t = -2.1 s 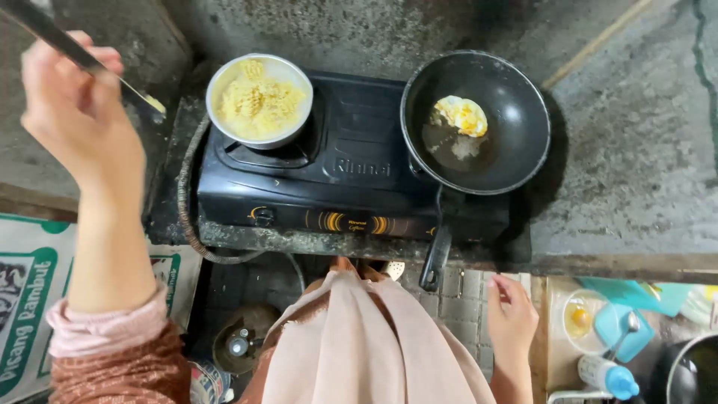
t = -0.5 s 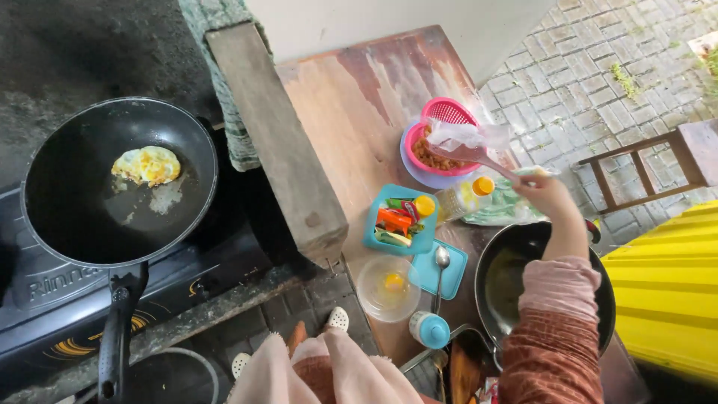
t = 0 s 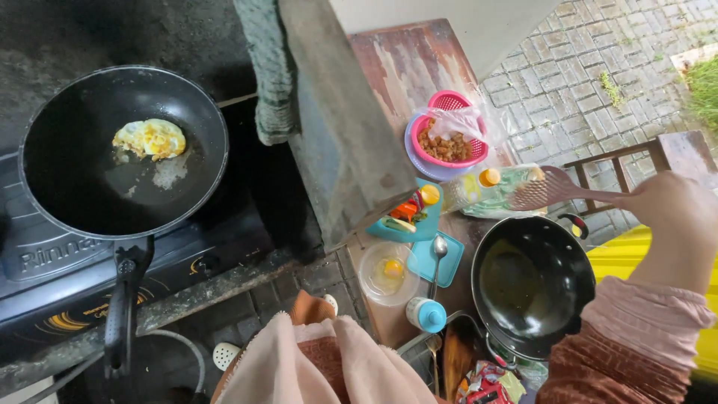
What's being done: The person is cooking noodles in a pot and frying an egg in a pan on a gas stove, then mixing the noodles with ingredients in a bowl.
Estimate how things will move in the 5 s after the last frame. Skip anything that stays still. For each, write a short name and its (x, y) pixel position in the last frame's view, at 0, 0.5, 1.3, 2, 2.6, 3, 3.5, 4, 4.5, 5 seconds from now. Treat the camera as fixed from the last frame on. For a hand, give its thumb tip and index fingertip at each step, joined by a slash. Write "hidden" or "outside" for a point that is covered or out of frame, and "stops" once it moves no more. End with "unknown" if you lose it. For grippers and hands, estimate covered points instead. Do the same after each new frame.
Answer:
pink slotted spoon: (572, 192) (349, 205) outside outside outside outside outside outside outside outside

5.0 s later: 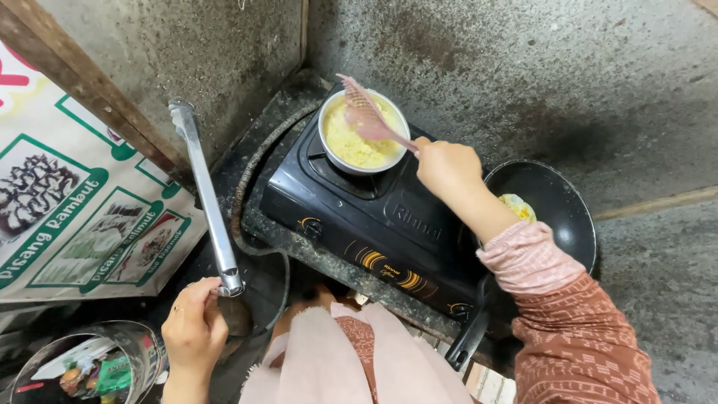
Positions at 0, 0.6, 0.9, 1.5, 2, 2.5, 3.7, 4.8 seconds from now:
metal tongs: (206, 198) (202, 193) (207, 192) (206, 193) (200, 197) (180, 212) (199, 191) (93, 298)
pink slotted spoon: (388, 130) (395, 119) (391, 134) (407, 136) (414, 130) (400, 149) (393, 133) (211, 165)
left hand: (204, 292)/(216, 281) (204, 290)/(211, 277) (209, 289)/(217, 276) (210, 290)/(218, 277) (202, 295)/(212, 283) (186, 306)/(192, 296) (187, 288)/(195, 278) (98, 399)/(112, 385)
right hand: (424, 155)/(425, 151) (451, 150)/(438, 133) (434, 157)/(427, 145) (448, 158)/(440, 152) (455, 161)/(450, 149) (420, 173)/(416, 181) (423, 199)/(423, 169) (154, 133)/(177, 143)

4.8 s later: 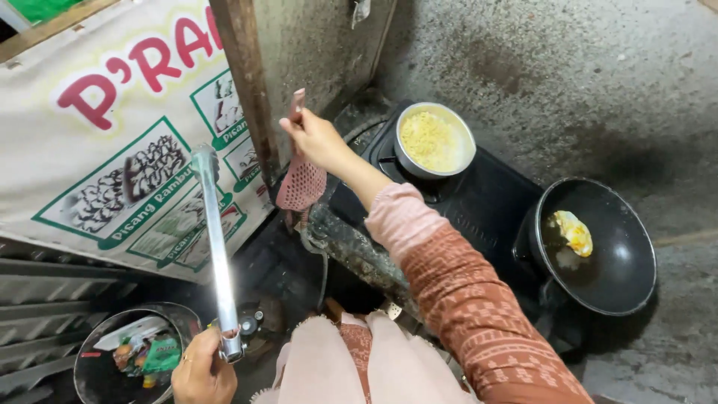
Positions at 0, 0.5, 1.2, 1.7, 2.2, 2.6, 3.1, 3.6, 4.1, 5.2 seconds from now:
metal tongs: (218, 252) (231, 261) (516, 272) (668, 316) (629, 291) (621, 283) (606, 274) (625, 279) (622, 285) (630, 400)
pink slotted spoon: (300, 159) (274, 155) (283, 182) (283, 182) (283, 182) (283, 182) (283, 182) (283, 182) (283, 182) hidden
black frying pan: (596, 246) (596, 246) (596, 246) (596, 246) (590, 246) (594, 245) (594, 242) (590, 241) (591, 243) (584, 319)
fried egg: (573, 232) (573, 232) (573, 232) (573, 232) (573, 232) (575, 234) (575, 232) (584, 230) (587, 230) (618, 308)
left hand: (213, 340)/(226, 329) (205, 357)/(231, 336) (500, 320)/(513, 328) (507, 318)/(507, 303) (534, 328)/(524, 322) (536, 330)/(527, 327) (535, 325)/(527, 322) (529, 319)/(522, 318) (530, 318)/(522, 315) (456, 344)/(458, 334)
right hand: (285, 120)/(295, 132) (254, 123)/(274, 115) (493, 350)/(543, 308) (672, 383)/(690, 364) (652, 330)/(656, 311) (634, 316)/(646, 300) (603, 308)/(625, 297) (636, 320)/(654, 299) (636, 323)/(655, 302) outside

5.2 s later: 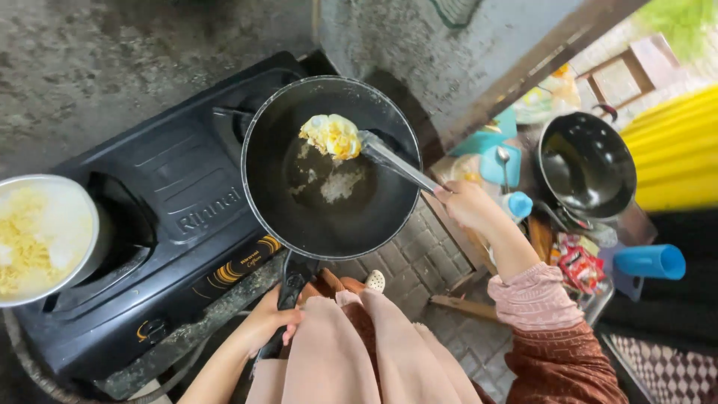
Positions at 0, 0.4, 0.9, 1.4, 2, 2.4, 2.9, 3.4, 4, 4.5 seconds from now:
metal tongs: (409, 172) (461, 250) (573, 327) (576, 332) (554, 332) (541, 329) (578, 335) (630, 328) (555, 286) (605, 298)
black frying pan: (331, 168) (378, 227) (464, 285) (521, 317) (523, 326) (519, 326) (504, 320) (494, 311) (436, 309) (411, 310)
fried egg: (330, 135) (393, 203) (438, 247) (506, 284) (486, 292) (472, 291) (511, 303) (554, 290) (520, 258) (518, 257)
left hand: (302, 317)/(296, 304) (316, 365)/(320, 348) outside outside outside/(457, 390) outside outside outside outside outside
right hand: (438, 189)/(442, 205) (491, 270)/(490, 284) (603, 357)/(596, 370) (603, 357)/(595, 368) (588, 348)/(586, 361) (573, 349)/(569, 357) (612, 356)/(613, 354) (673, 358)/(680, 352) (579, 312)/(587, 301) (631, 335)/(637, 339)

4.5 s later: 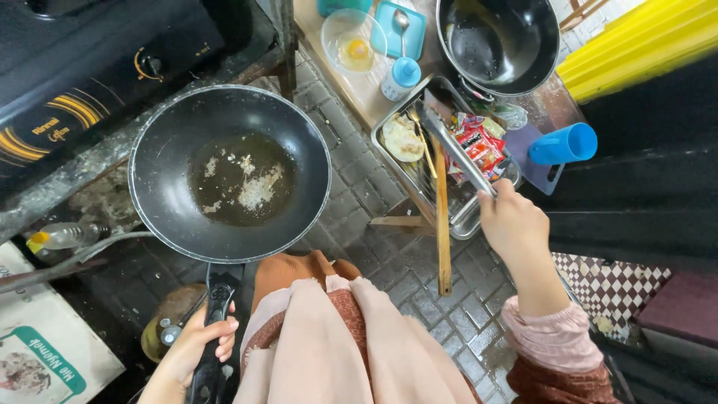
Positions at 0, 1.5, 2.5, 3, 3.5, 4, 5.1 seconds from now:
metal tongs: (460, 155) outside outside outside outside outside outside
black frying pan: (230, 174) outside outside outside outside outside outside
left hand: (235, 323)/(235, 310) (24, 100)/(33, 89) (27, 85)/(45, 73) (31, 81)/(47, 70) (46, 87)/(53, 70) (45, 86)/(45, 71) (16, 84)/(54, 85)
right hand: (480, 193)/(491, 200) (140, 31)/(154, 45) outside outside outside outside outside

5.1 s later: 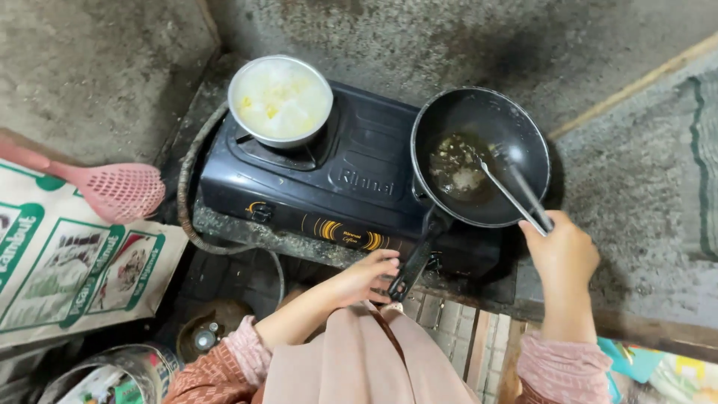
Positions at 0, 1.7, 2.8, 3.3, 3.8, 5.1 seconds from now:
metal tongs: (518, 193) outside hidden hidden hidden hidden
left hand: (398, 263)/(398, 252) (277, 216)/(268, 224) (504, 398)/outside (570, 397)/(569, 399) (578, 396)/outside unknown
right hand: (524, 222)/(547, 219) outside outside outside outside outside

